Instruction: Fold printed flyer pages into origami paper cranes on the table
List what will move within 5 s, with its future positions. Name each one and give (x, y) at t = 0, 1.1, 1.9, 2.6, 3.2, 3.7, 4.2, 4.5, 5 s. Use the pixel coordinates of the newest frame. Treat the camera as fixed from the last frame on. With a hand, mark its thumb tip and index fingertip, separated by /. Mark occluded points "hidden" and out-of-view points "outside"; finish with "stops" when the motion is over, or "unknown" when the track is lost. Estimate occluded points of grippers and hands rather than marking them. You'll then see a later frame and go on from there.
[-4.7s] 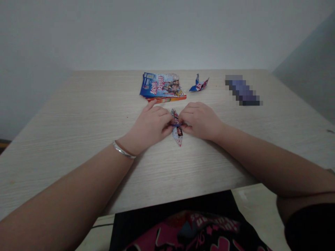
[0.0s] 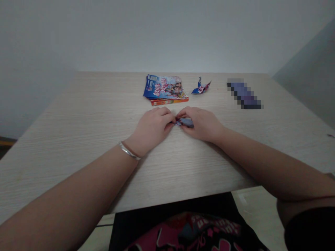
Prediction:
folded flyer paper crane: (183, 122) (180, 125) (180, 124) (179, 120) (178, 119) stops
left hand: (173, 123)/(173, 123) (174, 128)/(176, 127) (174, 127)/(173, 129) (178, 129)/(175, 128) (176, 125)/(174, 127) (175, 124)/(172, 127) (175, 123)/(172, 127) (175, 122)/(171, 127) (172, 122)/(170, 118)
right hand: (184, 124)/(179, 118) (184, 127)/(183, 128) (183, 125)/(182, 126) (184, 128)/(183, 129) (182, 126)/(183, 126) (180, 124)/(182, 124) (179, 122)/(179, 119) (178, 122)/(178, 118) (176, 122)/(181, 118)

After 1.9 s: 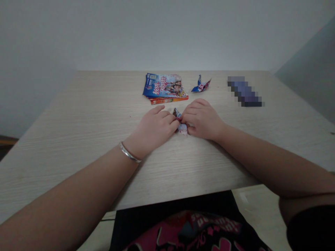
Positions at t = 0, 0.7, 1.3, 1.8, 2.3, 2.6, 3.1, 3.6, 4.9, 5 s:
folded flyer paper crane: (180, 123) (179, 118) (178, 117) (178, 117) (178, 116) (178, 116) (176, 117) (174, 117) (177, 117) (178, 116)
left hand: (174, 126)/(173, 127) (178, 127)/(175, 127) (176, 123)/(174, 125) (175, 122)/(172, 125) (175, 121)/(172, 126) (175, 120)/(171, 125) (172, 120)/(170, 117) (172, 121)/(173, 120) (173, 120)/(173, 112) (172, 119)/(170, 111)
right hand: (183, 124)/(182, 124) (184, 127)/(183, 128) (182, 124)/(183, 124) (181, 122)/(182, 122) (180, 121)/(179, 118) (178, 121)/(178, 116) (176, 120)/(181, 116) (173, 120)/(174, 117) (178, 120)/(180, 115) (178, 120)/(181, 115)

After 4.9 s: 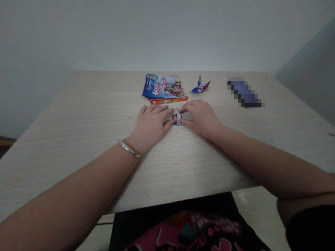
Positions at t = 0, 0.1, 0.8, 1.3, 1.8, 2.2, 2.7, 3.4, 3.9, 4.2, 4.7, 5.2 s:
folded flyer paper crane: (177, 117) (178, 116) (177, 114) (178, 111) (179, 112) (177, 113) (176, 115) (177, 117) (176, 121) (175, 124) (173, 127) (177, 123)
left hand: (173, 120)/(172, 113) (172, 120)/(170, 112) (173, 120)/(172, 104) (174, 121)/(174, 108) (174, 118)/(174, 119) (173, 119)/(174, 119) (175, 121)/(175, 113) (174, 118)/(172, 123) (176, 119)/(174, 122) (175, 120)/(173, 124) (173, 119)/(171, 122) (176, 127)/(176, 115)
right hand: (178, 121)/(180, 115) (178, 120)/(181, 115) (178, 120)/(179, 116) (177, 117)/(182, 112) (174, 120)/(181, 118) (177, 118)/(180, 119) (177, 120)/(181, 117) (177, 118)/(180, 121) (176, 119)/(179, 119) (174, 120)/(179, 120) (173, 124)/(179, 123) (176, 118)/(178, 118)

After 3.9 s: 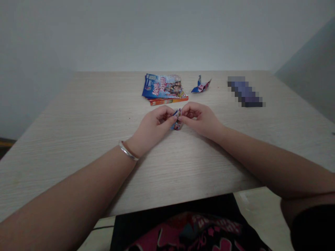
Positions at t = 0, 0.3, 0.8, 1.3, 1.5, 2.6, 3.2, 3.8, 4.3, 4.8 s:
folded flyer paper crane: (177, 121) (176, 124) (174, 127) (178, 123) (179, 123) (179, 125) (177, 121) (179, 125) (179, 130) (178, 128)
left hand: (177, 119)/(175, 121) (176, 119)/(174, 124) (174, 119)/(172, 122) (178, 127)/(177, 115) (176, 127)/(177, 116) (174, 130)/(175, 125) (175, 125)/(174, 121) (182, 123)/(177, 127) (185, 127)/(174, 132) (181, 127)/(175, 131)
right hand: (177, 119)/(181, 119) (176, 120)/(180, 119) (174, 124)/(180, 123) (177, 117)/(179, 118) (177, 119)/(176, 118) (177, 133)/(181, 121) (178, 127)/(179, 120) (179, 124)/(180, 120) (181, 128)/(178, 122) (182, 121)/(177, 117)

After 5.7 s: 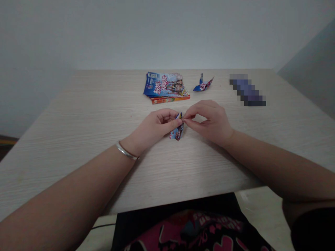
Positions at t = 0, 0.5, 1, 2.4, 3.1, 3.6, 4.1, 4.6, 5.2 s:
folded flyer paper crane: (177, 128) (175, 127) (172, 122) (171, 123) (173, 122) (172, 119) stops
left hand: (186, 124)/(181, 126) (183, 121)/(179, 124) (179, 121)/(177, 126) (176, 118)/(174, 126) (177, 117)/(172, 125) (176, 117)/(176, 117) (176, 117)/(176, 118) (176, 118)/(176, 120) (175, 118)/(175, 121)
right hand: (184, 118)/(185, 121) (181, 120)/(182, 123) (182, 121)/(183, 124) (175, 119)/(179, 120) (177, 115)/(179, 117) (175, 118)/(179, 120) (176, 117)/(180, 121) (175, 118)/(180, 120) (175, 120)/(180, 120)

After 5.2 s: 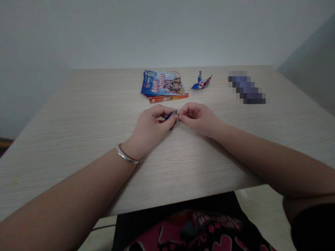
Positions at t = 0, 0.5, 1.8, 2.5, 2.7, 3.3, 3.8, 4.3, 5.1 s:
folded flyer paper crane: (171, 118) (171, 119) (176, 116) (177, 114) (176, 112) (174, 112) (175, 110) (175, 108) (178, 113)
left hand: (176, 117)/(175, 120) (175, 114)/(173, 122) (173, 117)/(174, 117) (172, 115)/(172, 116) (170, 115)/(168, 115) (170, 116)/(168, 108) (175, 111)/(172, 112) unknown
right hand: (176, 119)/(181, 119) (178, 118)/(181, 119) (177, 118)/(180, 116) (182, 117)/(185, 118) (183, 113)/(188, 113) (181, 117)/(184, 121) (181, 113)/(187, 111) (178, 110)/(183, 111) (177, 111)/(184, 113)

